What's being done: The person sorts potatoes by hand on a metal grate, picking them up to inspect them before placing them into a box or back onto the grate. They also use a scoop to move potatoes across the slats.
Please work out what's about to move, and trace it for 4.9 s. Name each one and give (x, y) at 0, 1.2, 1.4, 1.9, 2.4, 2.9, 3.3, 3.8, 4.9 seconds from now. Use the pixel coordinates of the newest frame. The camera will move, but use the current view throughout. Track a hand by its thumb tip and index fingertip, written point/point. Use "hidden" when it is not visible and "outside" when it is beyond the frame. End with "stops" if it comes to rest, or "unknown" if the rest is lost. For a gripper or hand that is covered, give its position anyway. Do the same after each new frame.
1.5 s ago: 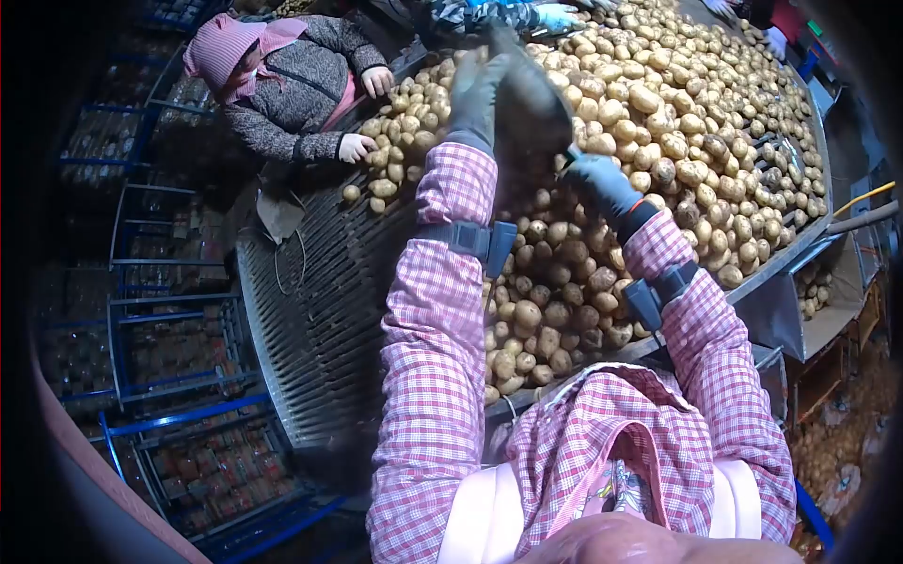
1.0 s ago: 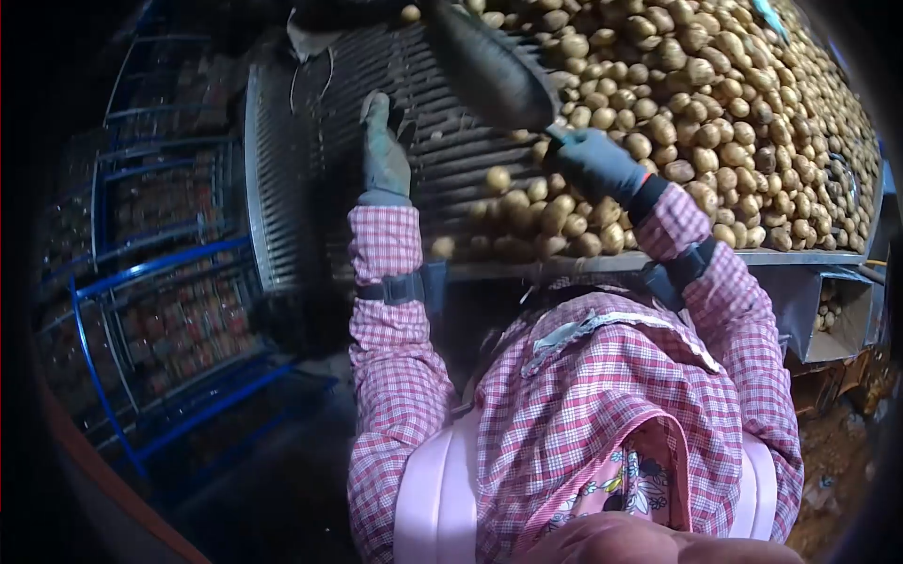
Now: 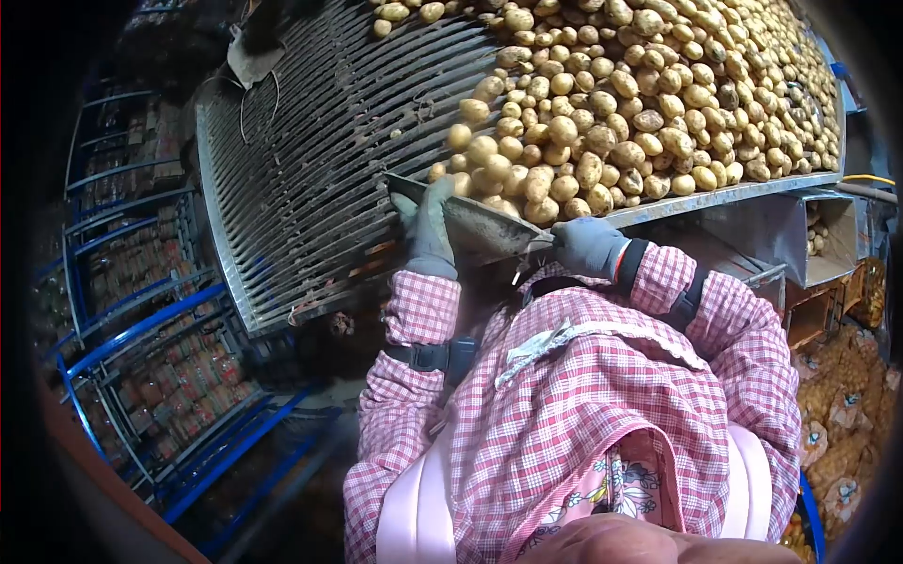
metal scoop with green handle: (476, 224) (445, 151) (390, 220) (404, 226) stops
yellow potato: hidden hidden hidden hidden (694, 11) (757, 99) (750, 102) (755, 92) (779, 117)
left hand: (450, 177)/(414, 169) (399, 174)/(392, 167) (363, 244)/(362, 238) (361, 172)/(338, 164) (710, 29)/(688, 6) (778, 108)/(758, 86) (758, 77)/(753, 79) (766, 105)/(761, 76) (787, 128)/(776, 96)
right hand: (558, 252)/(561, 246) (632, 164)/(617, 137) (680, 137)/(667, 131) (715, 136)/(705, 135) (763, 144)/(752, 143) (763, 89)/(740, 97) (754, 85)/(734, 78) (757, 85)/(740, 73) (778, 101)/(765, 97)

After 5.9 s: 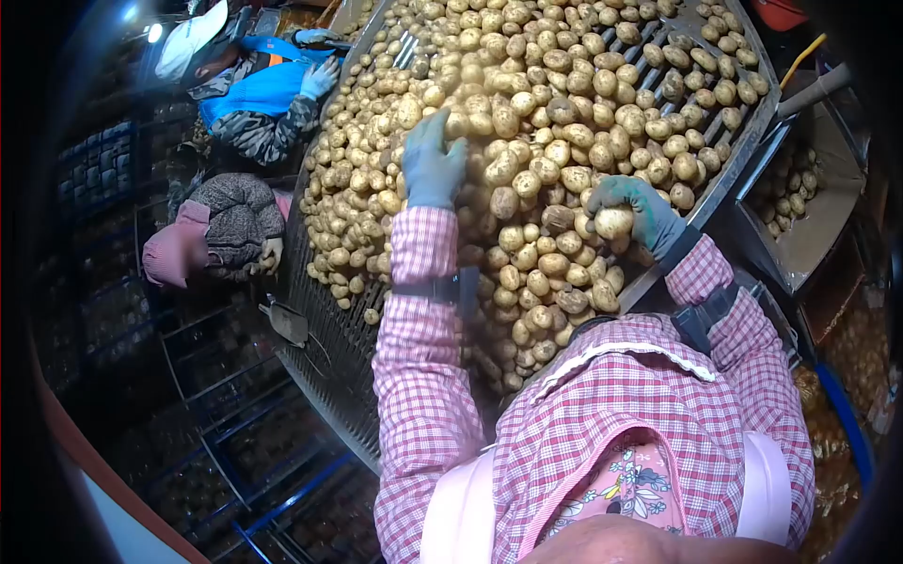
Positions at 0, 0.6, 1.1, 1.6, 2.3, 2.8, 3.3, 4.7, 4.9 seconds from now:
yellow potato: (612, 223) (637, 281) (810, 329) (836, 312) hidden hidden hidden hidden hidden
yellow potato: (456, 127) (601, 240) (833, 295) (851, 288) hidden hidden hidden hidden hidden
yellow potato: hidden hidden hidden hidden (440, 188) (492, 191) (607, 262) hidden hidden
yellow potato: hidden hidden hidden hidden hidden (478, 229) (507, 218) hidden hidden
left hand: (460, 138)/(448, 112) (601, 208)/(616, 194) (517, 236)/(529, 215) (422, 253)/(422, 240) (454, 257)/(445, 242) (391, 251)/(386, 237) (528, 219)/(513, 193) (400, 270)/(399, 259) (454, 262)/(422, 242)
right hand: (609, 203)/(598, 209) (619, 226)/(602, 239) (839, 299)/(832, 284) (868, 283)/(871, 271) (433, 198)/(430, 173) (494, 182)/(476, 169) (587, 245)/(569, 233) (861, 235)/(863, 214) (707, 206)/(690, 183)

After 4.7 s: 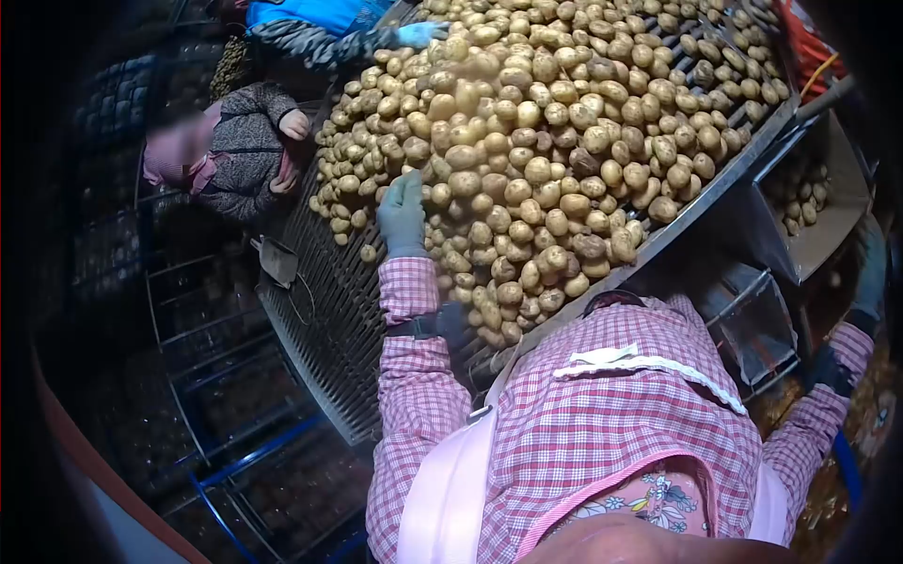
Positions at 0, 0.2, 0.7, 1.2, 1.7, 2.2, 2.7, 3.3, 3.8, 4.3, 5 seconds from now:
oval tan potato: (463, 158) (462, 176) (454, 228) (468, 199) (543, 210) (645, 183) (828, 210) hidden hidden hidden hidden
yellow potato: hidden hidden (535, 173) (617, 213) (571, 231) (660, 226) (828, 246) hidden hidden hidden hidden
round yellow potato: hidden hidden hidden hidden hidden hidden hidden (564, 112) (505, 147) (533, 95) hidden
round yellow potato: hidden hidden hidden hidden hidden hidden hidden hidden (566, 51) (583, 89) hidden
left hand: (420, 180)/(421, 170) (478, 180)/(447, 159) (427, 206)/(458, 196) (452, 180)/(461, 169) (525, 167)/(534, 159) (543, 181)/(547, 172) (570, 139)/(571, 125) (571, 108)/(574, 95) (505, 122)/(516, 115) (517, 68)/(532, 63) (510, 69)/(502, 54)
right hand: (867, 236)/(870, 218) (736, 150)/(720, 131) (530, 162)/(529, 154) (593, 194)/(581, 189) (537, 185)/(525, 203) (659, 168)/(631, 190) (834, 213)/(831, 203) (710, 131)/(717, 118) (564, 53)/(561, 40) (593, 72)/(566, 68) (828, 162)/(825, 144)

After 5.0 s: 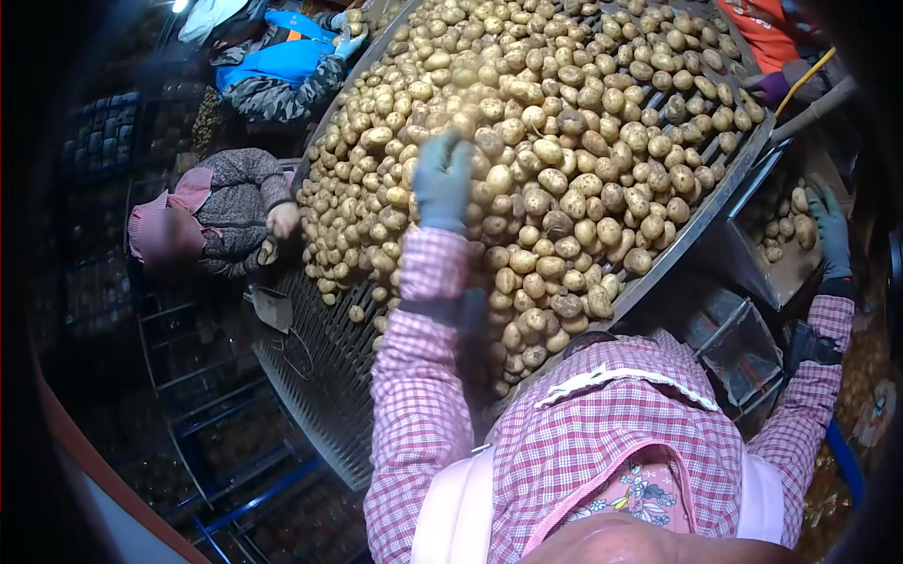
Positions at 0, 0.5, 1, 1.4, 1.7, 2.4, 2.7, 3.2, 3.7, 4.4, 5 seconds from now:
oval tan potato: hidden (442, 164) (473, 187) (498, 207) (516, 223) (606, 260) (675, 269) (627, 276) (605, 246) hidden hidden
yellow potato: hidden hidden hidden (408, 163) (446, 173) (582, 222) (662, 233) (594, 241) hidden hidden hidden
yellow potato: hidden hidden hidden hidden hidden hidden hidden hidden hidden (436, 261) (388, 328)
left hand: (478, 146)/(469, 127) (429, 155)/(434, 137) (385, 188)/(383, 177) (425, 174)/(414, 166) (505, 202)/(510, 195) (524, 216)/(537, 191) (490, 218)/(523, 208) (595, 253)/(593, 222) (583, 253)/(582, 227) (441, 267)/(421, 252) (376, 311)/(386, 304)
right hand: (804, 189)/(802, 169) (564, 111)/(557, 110) (514, 123)/(517, 119) (528, 145)/(521, 142) (504, 177)/(492, 181) (590, 209)/(564, 231) (677, 213)/(646, 223) (623, 212)/(597, 230) (628, 215)/(596, 217) (781, 184)/(769, 157) (424, 252)/(413, 230)

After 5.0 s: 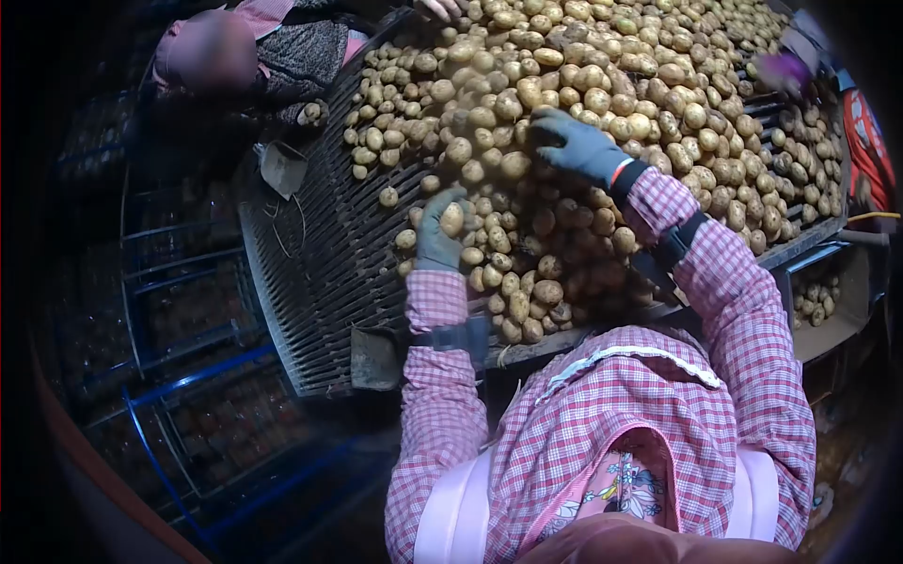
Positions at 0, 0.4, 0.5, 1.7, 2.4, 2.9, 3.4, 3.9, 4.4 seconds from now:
yellow potato: (451, 219) (451, 171) (447, 178) (810, 306) (831, 399) hidden hidden hidden hidden
round yellow potato: (459, 151) (454, 146) (457, 150) (822, 282) hidden hidden hidden hidden hidden
left hand: (448, 193)/(460, 191) (457, 149)/(458, 143) (450, 149)/(465, 148) (702, 216)/(703, 205) (620, 107)/(590, 68) (710, 179)/(703, 126) (587, 205)/(541, 150) (637, 145)/(603, 104) (700, 86)/(665, 33)
right hand: (542, 152)/(535, 126) (567, 183)/(559, 183) (574, 179)/(564, 180) (830, 287)/(810, 275) (853, 385)/(851, 376) (756, 168)/(744, 160) (654, 215)/(645, 181) (672, 155)/(673, 161) (716, 87)/(714, 105)

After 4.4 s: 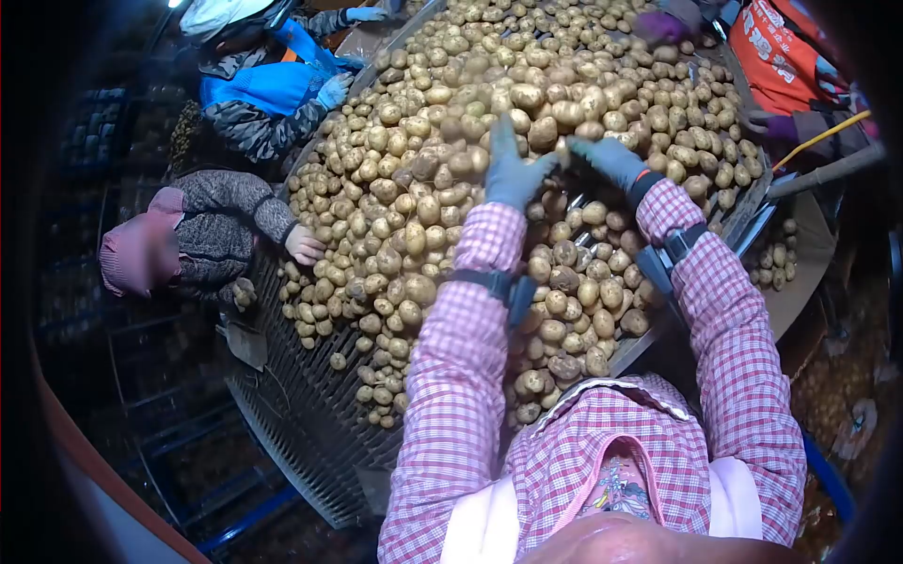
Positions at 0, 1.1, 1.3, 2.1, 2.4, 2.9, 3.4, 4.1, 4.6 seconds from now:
yellow potato: hidden hidden hidden hidden (492, 115) (693, 213) (728, 395) (737, 393) (825, 357)
left hand: (548, 159)/(494, 118) (509, 230)/(492, 201) (510, 230)/(491, 200) (512, 228)/(494, 200) (513, 230)/(496, 200) (514, 232)/(499, 206) (514, 228)/(496, 201) (517, 239)/(503, 209) (516, 240)/(503, 208)
right hand: (569, 142)/(579, 157) (470, 118)/(470, 109) (470, 126)/(474, 113) (482, 136)/(475, 122) (486, 121)/(485, 117) (729, 179)/(670, 173) (739, 387)/(730, 376) (748, 383)/(742, 376) (831, 354)/(825, 349)

